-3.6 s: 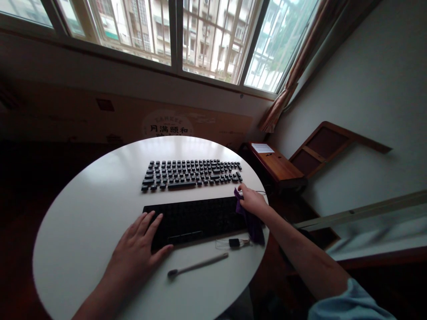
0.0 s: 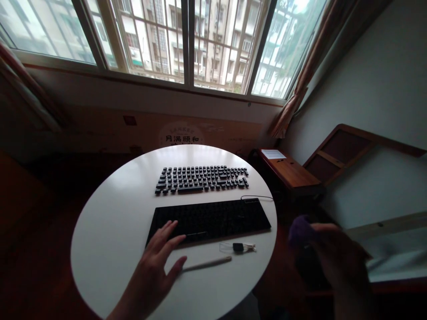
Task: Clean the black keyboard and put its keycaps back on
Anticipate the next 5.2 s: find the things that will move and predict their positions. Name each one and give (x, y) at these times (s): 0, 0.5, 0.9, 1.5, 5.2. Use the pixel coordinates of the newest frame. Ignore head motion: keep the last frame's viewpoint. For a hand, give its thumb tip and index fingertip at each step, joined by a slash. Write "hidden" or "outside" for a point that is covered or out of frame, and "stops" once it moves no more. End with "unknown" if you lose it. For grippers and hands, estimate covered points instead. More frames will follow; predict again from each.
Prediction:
purple cloth: (302, 232) (173, 258) (111, 241) (119, 241) hidden
left hand: (182, 256)/(186, 234) (170, 258)/(181, 246) (109, 246)/(112, 232) (130, 246)/(134, 238) (165, 171)/(163, 170)
right hand: (304, 237)/(305, 233) (255, 241)/(247, 249) (262, 224)/(263, 235) (296, 217)/(294, 228) unknown

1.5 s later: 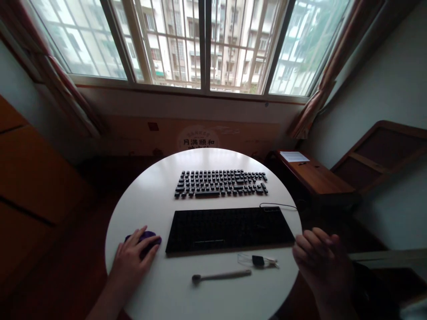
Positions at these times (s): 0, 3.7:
left hand: (154, 246)/(157, 238) (184, 174)/(182, 172)

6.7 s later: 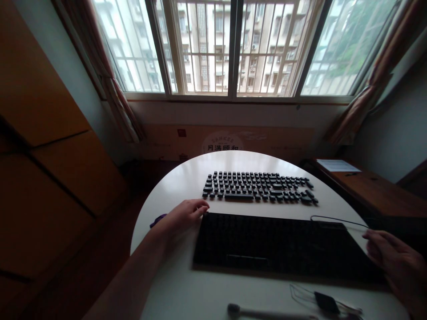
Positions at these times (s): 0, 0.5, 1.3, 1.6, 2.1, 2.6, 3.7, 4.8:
purple cloth: (158, 220) (158, 220) (158, 220) (158, 220) (158, 220) (158, 220) (158, 220) (196, 282)
black keycap: (220, 173) (220, 173) (220, 173) (217, 173) (211, 172) (217, 210) (217, 216) (219, 216)
left hand: (207, 209)/(209, 211) (210, 208)/(206, 217) (208, 204)/(207, 215) (209, 206)/(207, 215) (209, 206)/(207, 214) (208, 207)/(207, 214) (208, 206)/(206, 214) (193, 293)/(206, 274)
right hand: (362, 231)/(362, 235) (318, 224)/(318, 226) (217, 170)/(215, 171) (217, 173)/(214, 173) (212, 174)/(211, 173) (219, 211)/(215, 210) (221, 218)/(216, 219) (222, 216)/(218, 217)

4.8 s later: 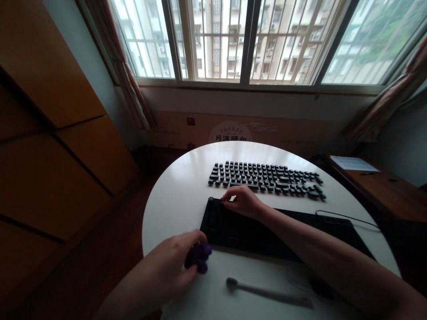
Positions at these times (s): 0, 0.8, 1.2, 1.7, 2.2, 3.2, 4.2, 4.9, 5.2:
purple cloth: (198, 256) (213, 259) stops
black keycap: (228, 163) (228, 163) (228, 163) (228, 163) (226, 162) (234, 171) (230, 201) stops
left hand: (195, 263)/(207, 250) (218, 163)/(214, 168) (222, 191)/(214, 192) (223, 198)/(211, 197) (224, 197)/(212, 201) (222, 190)/(214, 197) (229, 199)/(225, 201) (228, 200)/(228, 198) (228, 200)/(228, 199)
right hand: (225, 202)/(221, 202) (223, 202)/(224, 206) (235, 174)/(231, 182) (231, 157)/(229, 159) (226, 161)/(225, 160) (231, 173)/(230, 167) (232, 204)/(231, 200) (239, 199)/(236, 194) (241, 195)/(237, 193)

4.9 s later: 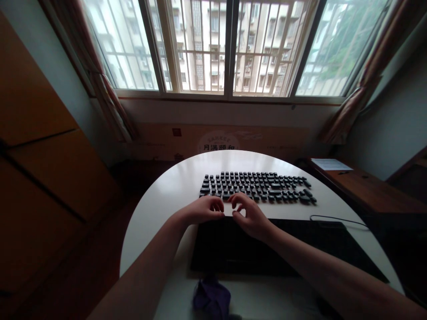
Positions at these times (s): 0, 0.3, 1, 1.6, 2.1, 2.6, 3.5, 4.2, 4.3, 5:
black keycap: (223, 173) (223, 173) (223, 173) (222, 173) (218, 168) (232, 208) (229, 218) (228, 215) (229, 216) hidden
left hand: (224, 217)/(223, 214) (223, 217)/(223, 215) (223, 217)/(223, 217) (224, 215)/(221, 216) (223, 212)/(220, 215) (222, 206)/(217, 211) (227, 206)/(217, 214) (226, 212)/(220, 216) (226, 212)/(224, 216) (229, 215)/(230, 216)
right hand: (235, 214)/(231, 210) (237, 210)/(232, 208) (230, 173)/(225, 173) (223, 172)/(221, 172) (219, 167)/(218, 168) (234, 206)/(231, 207) (232, 221)/(227, 222) (235, 220)/(227, 220) (236, 215)/(226, 211) (232, 212)/(222, 208)

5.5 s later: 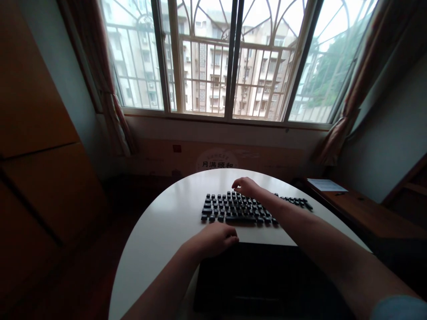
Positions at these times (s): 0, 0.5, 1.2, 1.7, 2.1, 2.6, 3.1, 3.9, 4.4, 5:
black keycap: (234, 193) (228, 191) (242, 237) (244, 242) (244, 242) hidden hidden hidden hidden hidden
black keycap: hidden hidden (237, 193) (237, 193) (237, 193) (237, 193) (237, 193) (234, 192) (234, 184) (253, 243)
left hand: (237, 240)/(237, 244) (238, 241)/(236, 245) (230, 236)/(228, 242) (230, 236)/(227, 242) (231, 236)/(227, 242) (238, 239)/(231, 243) (245, 239)/(234, 243) (243, 239)/(234, 244) (241, 238)/(235, 245) (233, 252)/(245, 253)
right hand: (236, 189)/(232, 189) (230, 192)/(227, 192) (246, 236)/(244, 235) (248, 243)/(244, 243) (246, 242)/(241, 240) (244, 241)/(227, 215) (252, 202)/(246, 202) (235, 193)/(233, 191) (235, 185)/(234, 184) (258, 243)/(252, 244)

